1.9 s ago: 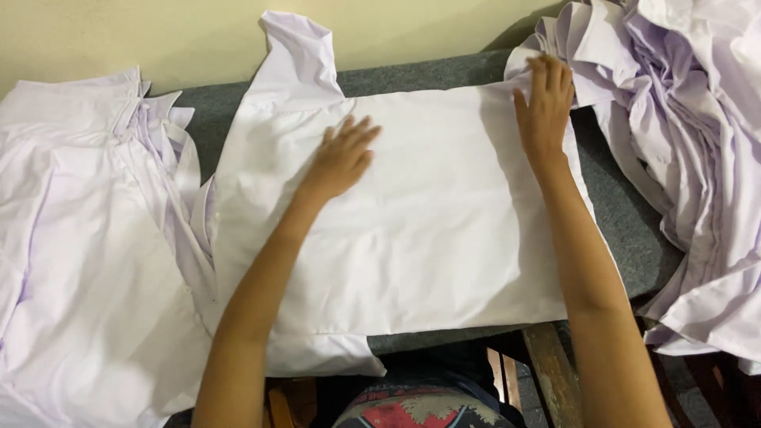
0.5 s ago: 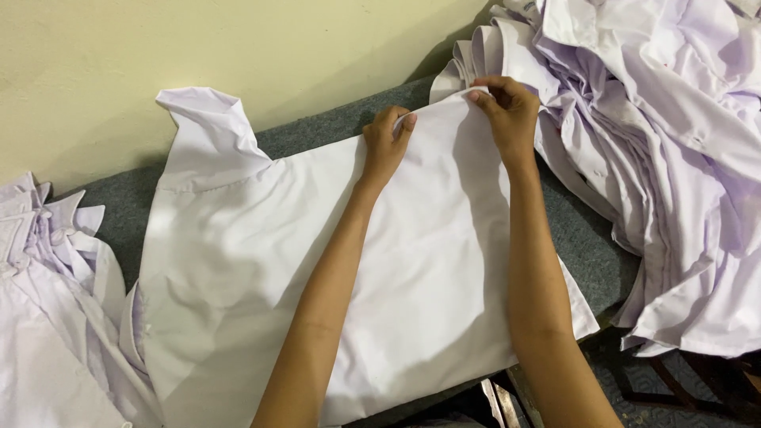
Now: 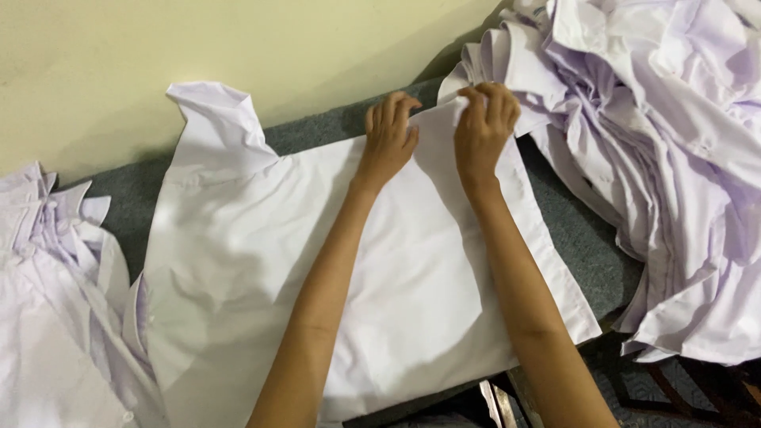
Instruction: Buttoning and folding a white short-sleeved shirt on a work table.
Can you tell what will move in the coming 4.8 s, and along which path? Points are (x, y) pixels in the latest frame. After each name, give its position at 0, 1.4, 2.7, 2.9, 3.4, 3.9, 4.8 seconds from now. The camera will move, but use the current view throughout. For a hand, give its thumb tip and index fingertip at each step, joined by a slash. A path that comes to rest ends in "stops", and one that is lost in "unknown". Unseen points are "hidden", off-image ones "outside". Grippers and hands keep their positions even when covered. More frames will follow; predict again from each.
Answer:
white short-sleeved shirt: (371, 273) (343, 275) (310, 272) (312, 273) (318, 274) (349, 270) (346, 277)
left hand: (411, 128)/(419, 109) (176, 129)/(176, 131) (134, 98)/(141, 88) (140, 97)/(146, 96) (161, 117)/(140, 98) (175, 151)/(162, 148) (254, 269)/(248, 236)
right hand: (479, 97)/(462, 93) (242, 105)/(247, 90) (215, 109)/(219, 105) (208, 120)/(207, 117) (225, 93)/(248, 93) (204, 163)/(206, 147) (323, 258)/(302, 236)

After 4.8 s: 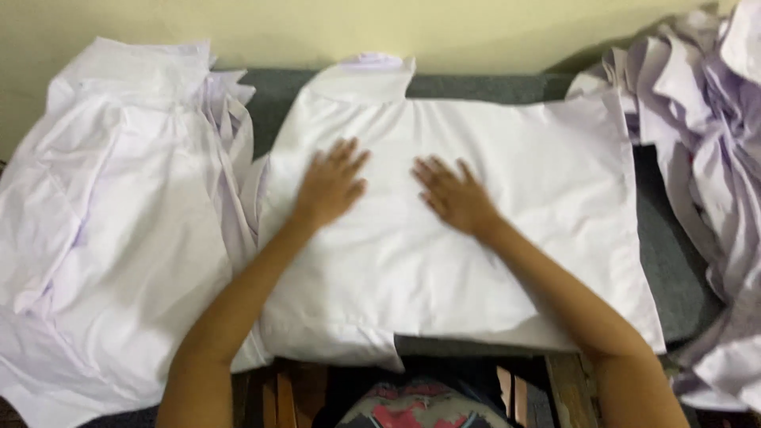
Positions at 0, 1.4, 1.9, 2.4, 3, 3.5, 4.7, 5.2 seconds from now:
left hand: (363, 183)/(370, 153) (393, 286)/(398, 254) (426, 305)/(429, 265) (483, 335)/(513, 312) (436, 300)/(449, 271) (311, 296)/(302, 261) (240, 164)/(230, 151) (304, 197)/(307, 172)
right hand: (423, 196)/(412, 170) (430, 308)/(418, 275) (626, 310)/(638, 276) (642, 302)/(656, 313) (534, 263)/(536, 246) (372, 340)/(350, 316) (339, 331)/(311, 317) (381, 365)/(355, 314)

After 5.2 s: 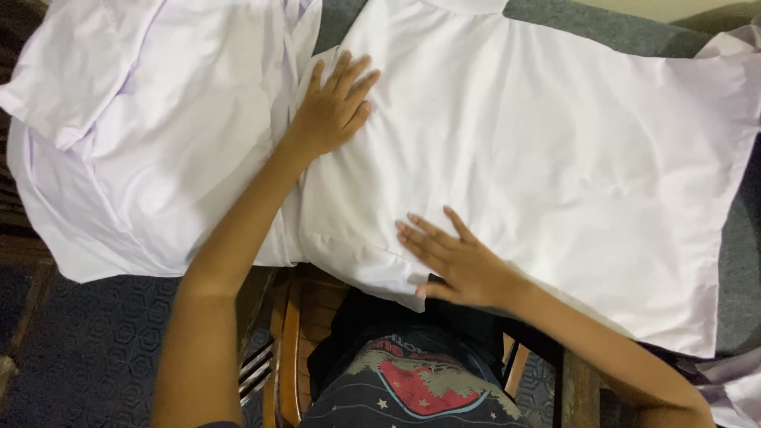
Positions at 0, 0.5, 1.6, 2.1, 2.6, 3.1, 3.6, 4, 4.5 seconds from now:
left hand: (366, 102)/(377, 74) (321, 224)/(353, 215) (313, 222)/(338, 211) (294, 223)/(336, 217) (456, 123)/(444, 81) (458, 241)/(484, 214) (485, 194)/(502, 157) stops
right hand: (413, 292)/(395, 237) (492, 296)/(490, 249) (591, 309)/(587, 289) (522, 207)/(520, 173) (471, 208)/(472, 171) (555, 206)/(562, 172) (582, 197)/(602, 164) (565, 202)/(570, 169) (650, 218)/(668, 190)

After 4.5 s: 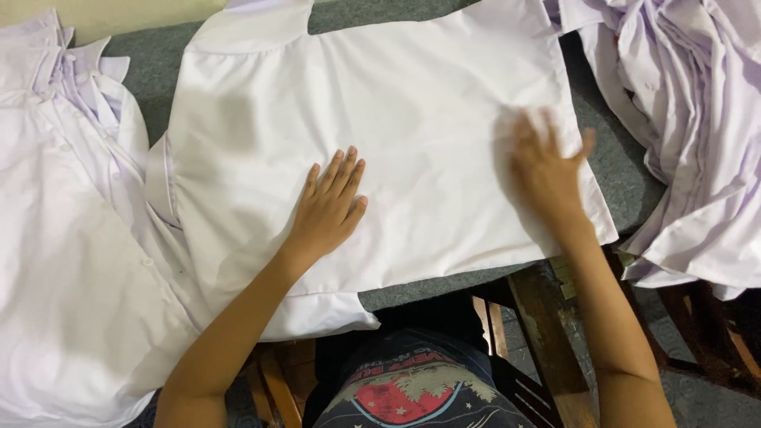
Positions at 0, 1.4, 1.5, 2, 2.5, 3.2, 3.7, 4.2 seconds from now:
white short-sleeved shirt: (371, 155) (371, 155) (371, 155) (371, 155) (372, 168) (367, 141) (370, 126) (373, 121)
left hand: (363, 200)/(363, 163) (345, 222)/(353, 189) (324, 247)/(332, 213) (193, 336)/(235, 293) (211, 322)/(224, 301) (164, 231)/(178, 253) (177, 183)/(181, 202) (191, 188)/(197, 204)
right hand: (503, 157)/(505, 127) (557, 190)/(557, 156) (573, 191)/(579, 163) (434, 301)/(418, 252) (489, 278)/(461, 255) (591, 181)/(595, 173) (578, 121)/(584, 136) (575, 123)/(574, 131)

